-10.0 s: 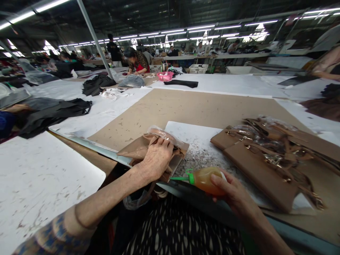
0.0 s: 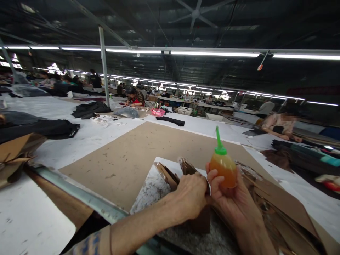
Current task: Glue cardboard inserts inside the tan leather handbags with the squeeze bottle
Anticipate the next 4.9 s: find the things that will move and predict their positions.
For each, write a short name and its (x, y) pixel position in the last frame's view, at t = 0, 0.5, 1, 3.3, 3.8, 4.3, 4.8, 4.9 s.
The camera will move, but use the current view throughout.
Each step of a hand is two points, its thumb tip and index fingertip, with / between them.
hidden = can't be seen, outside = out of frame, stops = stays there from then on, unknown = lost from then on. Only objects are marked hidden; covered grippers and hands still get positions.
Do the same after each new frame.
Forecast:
amber glue squeeze bottle with green nozzle: (223, 169) (220, 162) (218, 165) (226, 177) (231, 196) (240, 185) (232, 182) (231, 182)
tan leather handbag: (187, 193) (191, 201) (185, 194) (179, 192) (165, 196) (158, 200) stops
left hand: (214, 199)/(208, 188) (195, 197)/(203, 198) (154, 158)/(154, 157) (184, 173)/(185, 171) (177, 165)/(176, 164) (172, 168)/(171, 166) (175, 171)/(173, 167) (175, 172)/(173, 168)
right hand: (229, 171)/(215, 161) (229, 161)/(217, 155) (229, 160)/(220, 158) (240, 169)/(227, 166) (240, 192)/(225, 183) (243, 190)/(242, 172) (235, 192)/(238, 170) (233, 192)/(237, 170)

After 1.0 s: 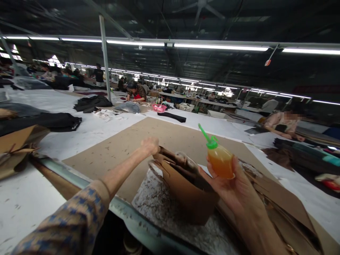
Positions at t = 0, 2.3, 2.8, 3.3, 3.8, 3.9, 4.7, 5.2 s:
amber glue squeeze bottle with green nozzle: (220, 161) (229, 172) (233, 191) (243, 181) (235, 178) (233, 178) (231, 186) (240, 187)
tan leather handbag: (186, 188) (180, 186) (167, 189) (159, 192) (160, 194) (160, 194) (161, 194) (163, 198)
left hand: (156, 152)/(155, 151) (185, 167)/(186, 166) (179, 159)/(177, 159) (174, 163)/(173, 161) (176, 165)/(175, 162) (177, 166)/(175, 163) (177, 166)/(173, 163) (180, 170)/(177, 165)
right hand: (232, 156)/(223, 154) (243, 165)/(230, 162) (242, 187)/(227, 178) (246, 186)/(245, 168) (238, 187)/(241, 166) (236, 187)/(240, 166) (232, 195)/(234, 173) (243, 197)/(244, 173)

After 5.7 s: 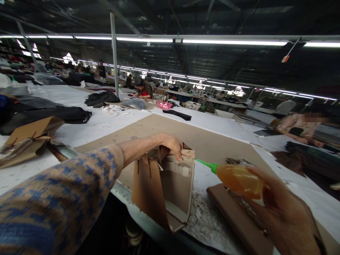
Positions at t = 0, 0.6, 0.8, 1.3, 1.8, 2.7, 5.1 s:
amber glue squeeze bottle with green nozzle: (239, 181) (233, 185) (236, 185) (232, 187) (232, 217) (202, 193) (189, 204)
tan leather handbag: (163, 188) (163, 188) (162, 189) (163, 187) (163, 184) hidden (135, 182)
right hand: (241, 192)/(247, 168) (237, 195)/(239, 175) (240, 194)/(243, 174) (237, 194)/(237, 174) (237, 228)/(232, 199) (205, 192)/(208, 183) (189, 206)/(194, 194)

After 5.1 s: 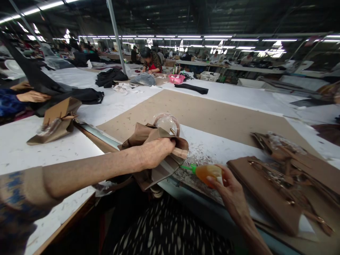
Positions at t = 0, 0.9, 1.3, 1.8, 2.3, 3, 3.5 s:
amber glue squeeze bottle with green nozzle: (209, 175) (209, 179) (205, 181) (204, 182) (195, 191) (192, 200) (190, 202)
tan leather handbag: (154, 154) (148, 160) (147, 161) (148, 161) (147, 162) (148, 162) hidden
left hand: (165, 151)/(170, 152) (160, 163)/(165, 158) (160, 164)/(164, 159) (157, 166)/(166, 157) (157, 164)/(166, 155) (157, 166)/(166, 158) unknown
right hand: (210, 176)/(214, 166) (210, 175)/(211, 171) (206, 176)/(206, 172) (206, 178)/(205, 174) (197, 187)/(197, 180) (193, 194)/(193, 187) (191, 195)/(191, 189)

